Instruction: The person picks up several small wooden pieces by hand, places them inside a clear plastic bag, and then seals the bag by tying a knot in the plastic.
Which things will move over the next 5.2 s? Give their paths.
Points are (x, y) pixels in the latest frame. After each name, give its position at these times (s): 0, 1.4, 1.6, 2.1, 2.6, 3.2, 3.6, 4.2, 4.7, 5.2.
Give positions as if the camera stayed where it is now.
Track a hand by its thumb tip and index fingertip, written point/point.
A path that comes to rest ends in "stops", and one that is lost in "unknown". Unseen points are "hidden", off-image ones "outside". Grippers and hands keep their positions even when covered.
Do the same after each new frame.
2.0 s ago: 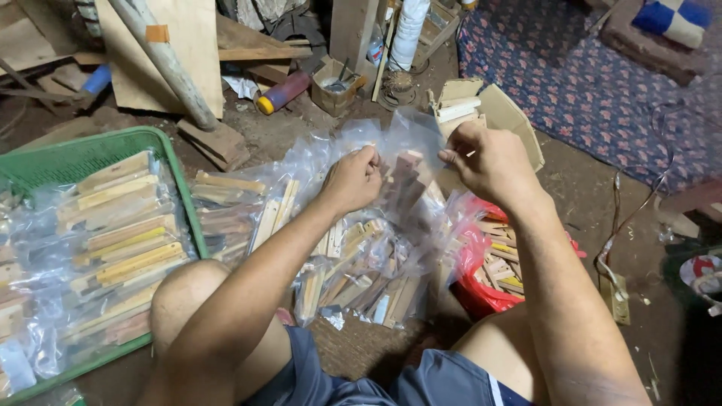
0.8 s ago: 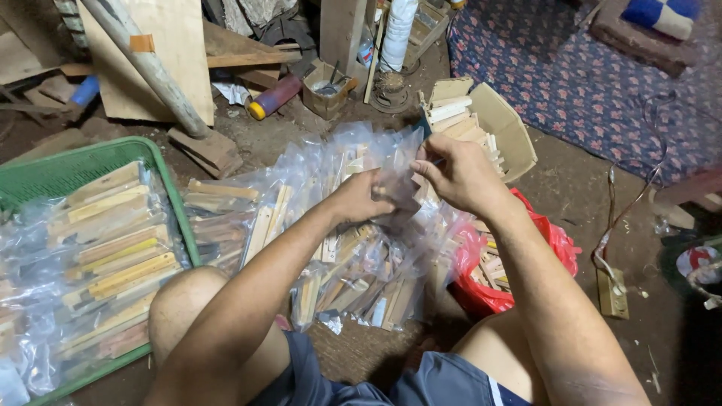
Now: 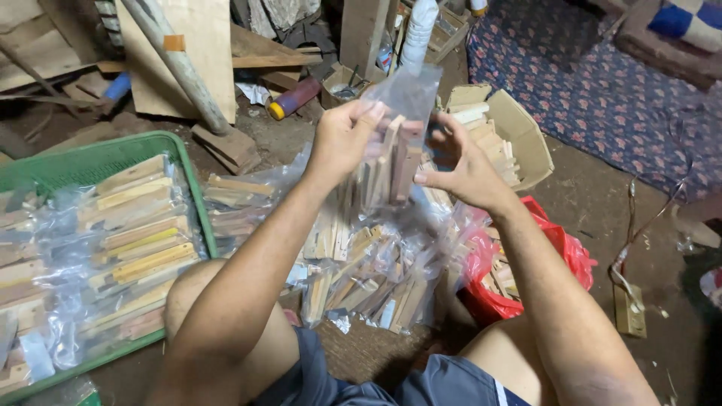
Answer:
clear plastic bag of wooden pieces: (391, 147) (167, 165) (145, 205) (143, 250) (125, 270) stops
clear plastic bag of wooden pieces: hidden hidden hidden hidden hidden (456, 248) (456, 248) (472, 247) (461, 223) (372, 189)
left hand: (385, 108)/(389, 113) (65, 117)/(66, 96) (50, 188)/(54, 175) (60, 249)/(41, 258) (193, 190)/(183, 182) (396, 217)/(392, 202) (425, 226)/(420, 213) (397, 226)/(392, 211) (465, 224)/(438, 149) (361, 183)/(356, 186)
right hand: (404, 183)/(430, 113) (273, 163)/(268, 169) (242, 191)/(246, 199) (199, 232)/(208, 225) (304, 194)/(306, 186) (485, 243)/(489, 241) (497, 258)/(504, 247) (495, 237)/(493, 238) (501, 162)/(502, 159) (441, 112)/(442, 123)

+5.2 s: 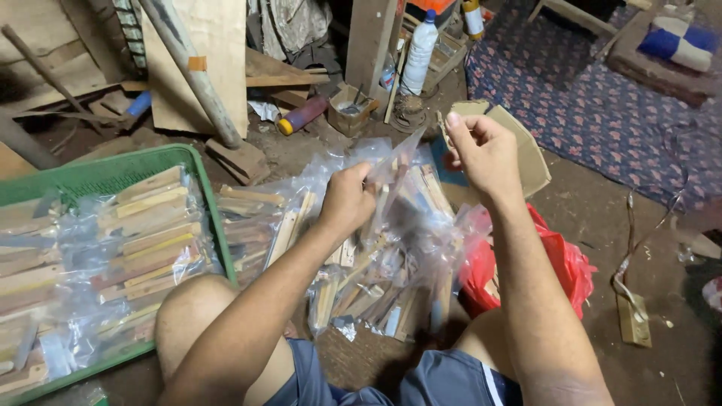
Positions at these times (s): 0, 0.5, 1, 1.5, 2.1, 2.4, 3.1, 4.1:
clear plastic bag of wooden pieces: (386, 192) (383, 203) (373, 200) (374, 206) (392, 206) (389, 205) (377, 214) (383, 212)
left hand: (375, 186)/(370, 189) (410, 204)/(383, 182) (374, 186)/(377, 187) (383, 170)/(378, 185) (385, 178)/(379, 183) (385, 188)/(375, 189) (368, 178)/(374, 182) (378, 176)/(372, 185)
right hand: (451, 119)/(450, 131) (402, 148)/(405, 154) (396, 154)/(396, 162) (399, 165)/(399, 169) (419, 195)/(417, 196) (408, 187)/(404, 181) (385, 208)/(388, 201) (416, 202)/(422, 197)

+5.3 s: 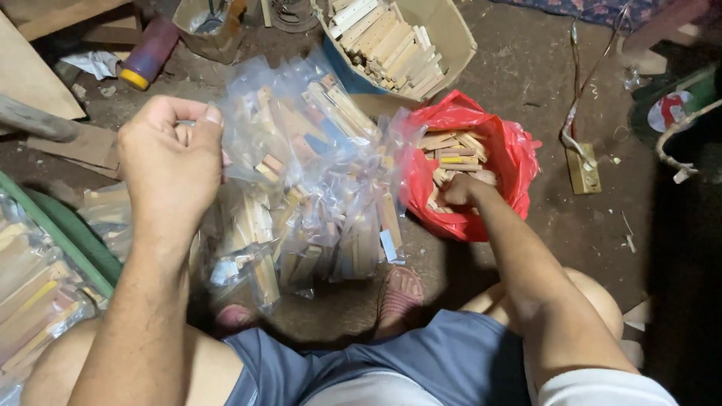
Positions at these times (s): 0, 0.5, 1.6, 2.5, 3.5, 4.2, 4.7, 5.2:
clear plastic bag of wooden pieces: (248, 180) (237, 177) (273, 186) (280, 181) (265, 182) (282, 191) (283, 176) (289, 161)
short wooden piece: hidden hidden (313, 116) (288, 119) hidden hidden hidden hidden
short wooden piece: hidden hidden hidden hidden hidden (294, 161) (302, 136) hidden
left hand: (211, 119)/(210, 122) (200, 114)/(202, 118) (254, 119)/(260, 125) (263, 130)/(269, 132) (244, 112)/(244, 124) (269, 118)/(265, 138) (267, 119)/(275, 127) (227, 103)/(244, 109)
right hand: (443, 204)/(444, 201) (449, 195)/(464, 196) (314, 120)/(312, 109) (289, 158)/(289, 147) (451, 185)/(464, 186) (328, 163)/(325, 140) (298, 152)/(293, 142) (285, 203)/(293, 142)

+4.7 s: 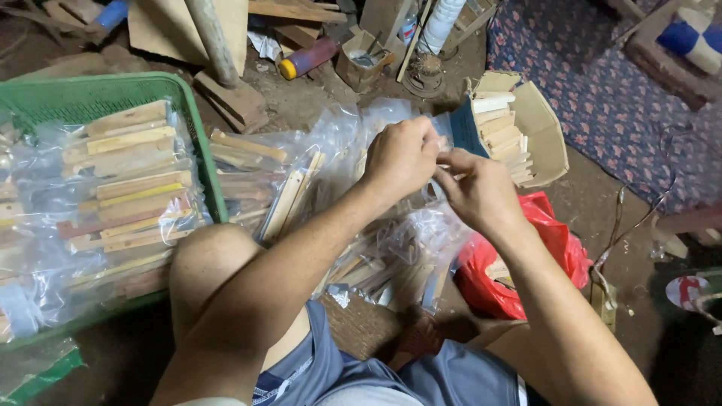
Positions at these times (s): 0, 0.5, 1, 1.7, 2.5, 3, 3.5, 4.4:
clear plastic bag of wooden pieces: (417, 186) (431, 177) (449, 140) (467, 124) (464, 124) (426, 106) (408, 105) (448, 136)
left hand: (434, 141)/(432, 149) (443, 117)/(443, 127) (429, 158)/(389, 100) (428, 178)/(428, 154) (420, 194)/(427, 177) (423, 143)/(415, 127) (410, 136)/(402, 119) (417, 197)/(409, 171)
right hand: (434, 175)/(431, 167) (395, 209)/(419, 167) (423, 174)/(441, 193) (483, 155)/(457, 150) (426, 165)/(445, 158) (416, 206)/(422, 162) (434, 206)/(426, 158) (474, 143)/(467, 128)

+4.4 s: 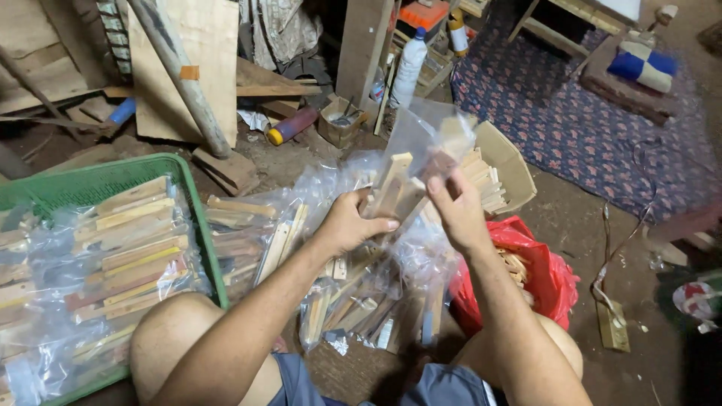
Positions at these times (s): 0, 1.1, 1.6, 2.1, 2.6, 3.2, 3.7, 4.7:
clear plastic bag of wooden pieces: (412, 175) (387, 212) (404, 209) (389, 205) (394, 196) (411, 181) (414, 189) (400, 206)
thin wooden slat with holes: hidden hidden hidden hidden hidden hidden (510, 129) (420, 173)
left hand: (394, 231)/(386, 209) (386, 183)/(388, 175) (395, 186)/(394, 189) (380, 158)/(382, 161) (387, 148)/(388, 150) (403, 155)/(406, 157) (409, 159)/(409, 164) (407, 167)/(412, 166)
right hand: (431, 178)/(426, 166) (416, 194)/(418, 191) (427, 188)/(426, 188) (429, 201)/(442, 183) (502, 181)/(506, 183) (449, 183)/(470, 194) (544, 119)/(546, 123) (408, 181)/(409, 170)

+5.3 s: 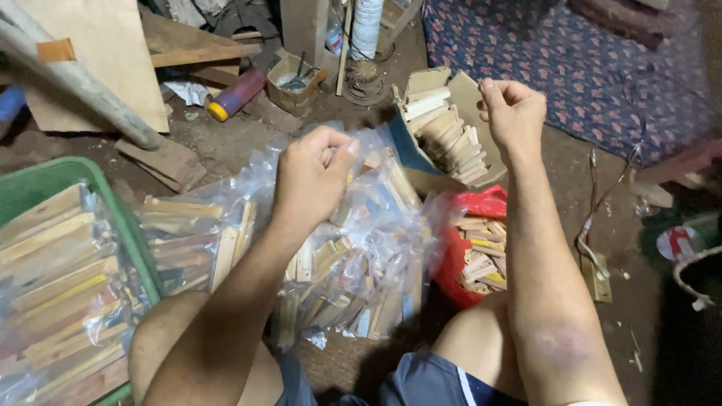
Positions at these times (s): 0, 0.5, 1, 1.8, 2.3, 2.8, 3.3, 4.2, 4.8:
clear plastic bag of wooden pieces: (355, 186) (361, 187) (357, 198) (358, 198) (354, 187) (366, 182) (357, 188) (356, 204) (362, 193)
thin wooden slat with holes: hidden hidden hidden hidden hidden hidden (492, 61) (373, 166) hidden
left hand: (348, 150)/(355, 152) (353, 151)/(359, 151) (360, 161)/(365, 163) (356, 161)/(361, 163) (341, 154)/(341, 160) (349, 153)/(355, 154) (342, 156)/(344, 160) (355, 158)/(359, 158) (351, 150)/(357, 150)
right hand: (488, 84)/(483, 88) (397, 145)/(398, 142) (361, 184)/(383, 192) (353, 174)/(369, 181) (477, 80)/(477, 75) (435, 155)/(456, 157) (535, 82)/(529, 86) (371, 180)/(377, 173) (355, 206)/(358, 167)

